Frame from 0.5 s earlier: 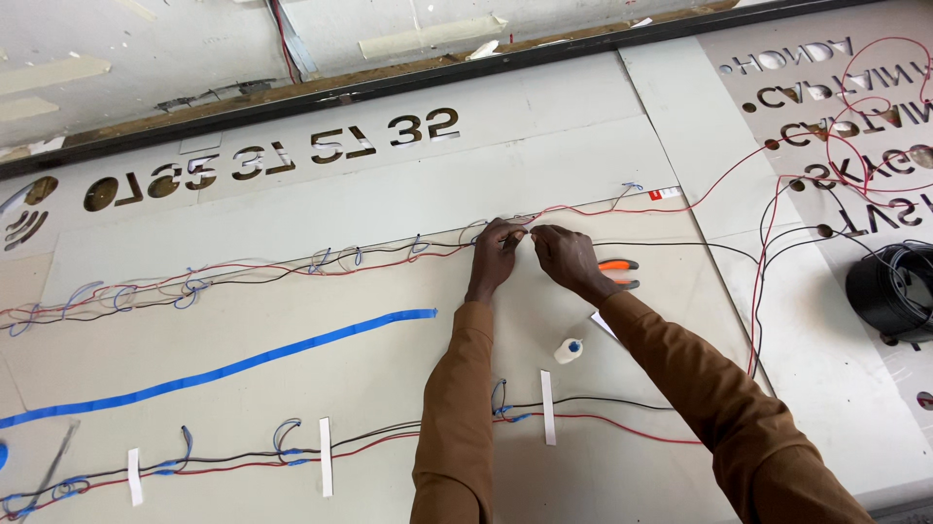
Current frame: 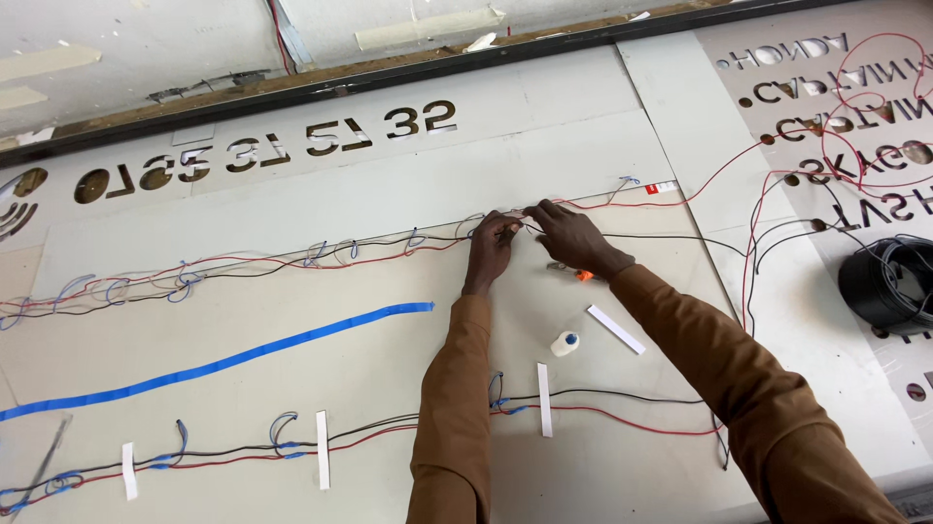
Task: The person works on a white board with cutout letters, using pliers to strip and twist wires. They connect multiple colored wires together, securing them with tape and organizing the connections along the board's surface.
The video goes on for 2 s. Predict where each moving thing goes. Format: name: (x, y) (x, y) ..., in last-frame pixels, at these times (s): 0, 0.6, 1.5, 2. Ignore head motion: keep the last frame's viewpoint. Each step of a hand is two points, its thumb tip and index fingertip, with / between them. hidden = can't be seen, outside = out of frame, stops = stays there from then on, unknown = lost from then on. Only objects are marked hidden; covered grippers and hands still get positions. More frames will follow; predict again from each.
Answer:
right hand: (536, 247)/(524, 218) (541, 213)/(541, 211) (524, 233)/(526, 229) (518, 223)/(520, 241)

